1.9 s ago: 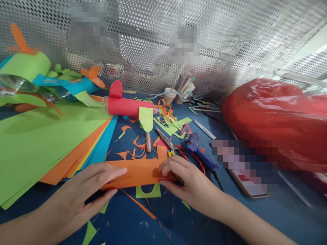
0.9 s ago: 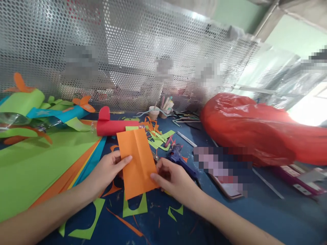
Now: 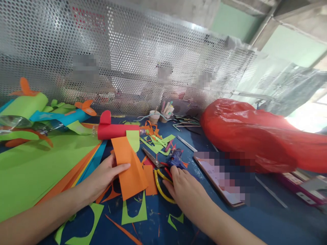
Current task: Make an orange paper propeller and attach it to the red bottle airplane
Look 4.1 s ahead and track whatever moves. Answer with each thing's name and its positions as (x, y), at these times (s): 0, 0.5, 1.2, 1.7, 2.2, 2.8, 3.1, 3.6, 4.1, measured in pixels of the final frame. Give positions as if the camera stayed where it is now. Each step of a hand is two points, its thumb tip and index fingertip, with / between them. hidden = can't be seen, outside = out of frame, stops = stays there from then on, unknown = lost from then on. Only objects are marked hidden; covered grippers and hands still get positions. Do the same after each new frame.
orange paper sheet: (129, 168) (129, 167) (138, 174) (148, 186) (124, 133) (126, 138) stops
yellow and red handled scissors: (161, 171) (162, 165) (180, 168) (181, 169) (179, 173) (164, 191) stops
left hand: (133, 162)/(132, 153) (129, 160)/(130, 153) (136, 165)/(142, 156) (145, 175)/(149, 174) (117, 136)/(122, 134) (120, 141)/(125, 138) stops
right hand: (167, 180)/(170, 177) (162, 173)/(164, 183) (159, 174)/(167, 172) (161, 167)/(171, 169) (181, 160)/(165, 185) (161, 197)/(159, 210) (159, 198)/(159, 211) (159, 197)/(160, 210) (160, 194)/(161, 211)

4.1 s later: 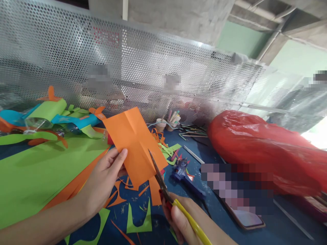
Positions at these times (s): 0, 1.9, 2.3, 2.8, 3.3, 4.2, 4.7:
orange paper sheet: (135, 146) (135, 145) (141, 154) (144, 160) (143, 161) (144, 161) (142, 162)
left hand: (131, 149)/(135, 146) (128, 147)/(134, 145) (136, 151)/(140, 152) (143, 160)/(146, 165) (143, 160)/(148, 161) (141, 159)/(146, 160) (138, 156)/(144, 153)
right hand: (169, 203)/(167, 223) (166, 208)/(163, 222) (173, 211)/(172, 227) (176, 212)/(169, 220) (173, 206)/(170, 218) (173, 204)/(169, 221) (172, 210)/(170, 224)

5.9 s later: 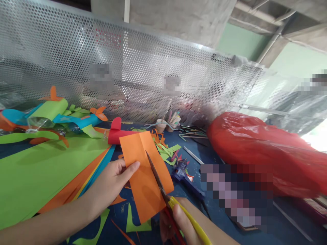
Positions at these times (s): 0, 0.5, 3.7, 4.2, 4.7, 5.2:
orange paper sheet: (146, 175) (146, 177) (145, 190) stops
left hand: (143, 162)/(144, 170) (141, 164)/(140, 177) (146, 166)/(149, 176) (147, 166)/(148, 180) (146, 166)/(151, 168) (145, 161)/(149, 161)
right hand: (170, 202)/(169, 236) (177, 223)/(158, 225) (174, 226)/(154, 225) (175, 221)/(160, 229) (172, 220)/(161, 229) (171, 215)/(169, 227)

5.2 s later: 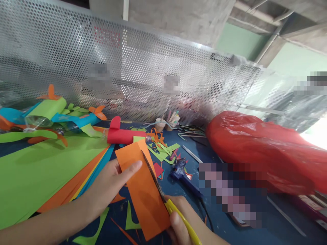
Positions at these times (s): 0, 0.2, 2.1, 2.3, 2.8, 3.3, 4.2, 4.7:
orange paper sheet: (143, 191) (143, 194) (146, 200) (146, 201) (146, 202) (146, 201) (140, 204) (100, 182)
yellow and red handled scissors: (167, 203) (165, 205) hidden (168, 209) (167, 208) (166, 207) (163, 200) (173, 194)
left hand: (145, 160)/(149, 159) (143, 158)/(145, 159) (148, 171)/(152, 168) (147, 170)/(151, 167) (148, 172)/(152, 171) (149, 170)/(151, 174) (146, 170)/(151, 169) (114, 154)/(113, 136)
right hand: (170, 213)/(168, 224) (170, 218)/(166, 240) unknown

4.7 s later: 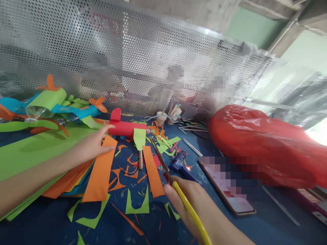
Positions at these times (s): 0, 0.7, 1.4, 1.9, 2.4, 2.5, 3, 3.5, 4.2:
narrow orange paper strip: (153, 171) (153, 170) hidden hidden (132, 206) (134, 199) (138, 200) (138, 212) (135, 219)
yellow and red handled scissors: (172, 183) (173, 182) (171, 181) (172, 180) (168, 172) (167, 169) (162, 172) stops
left hand: (115, 145)/(114, 128) (156, 194)/(159, 187) unknown
right hand: (161, 182)/(171, 202) (174, 186)/(180, 192) (164, 210)/(153, 195) (160, 218)/(147, 211) (159, 191)/(151, 185) (156, 183)/(152, 181) (152, 226)/(148, 207) (152, 171)/(144, 162) (157, 162)/(152, 161)

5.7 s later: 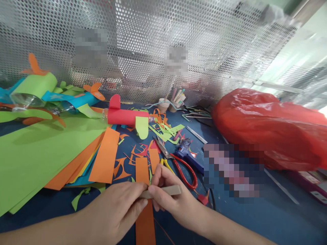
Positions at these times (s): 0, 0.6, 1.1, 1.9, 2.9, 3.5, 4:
narrow orange paper strip: (145, 206) (145, 206) (145, 206) (144, 194) stops
beige pen: (161, 192) (162, 193) (159, 193) (166, 176) (160, 180) (160, 181) (164, 175)
left hand: (145, 198)/(148, 208) (150, 201)/(156, 210) (152, 204)/(149, 207) (126, 218)/(143, 215) (127, 222)/(146, 219) stops
right hand: (148, 186)/(156, 187) (151, 185)/(156, 188) (152, 184)/(157, 189) (160, 164)/(162, 170) (154, 169)/(164, 178) (155, 168)/(164, 178) (159, 164)/(169, 174)

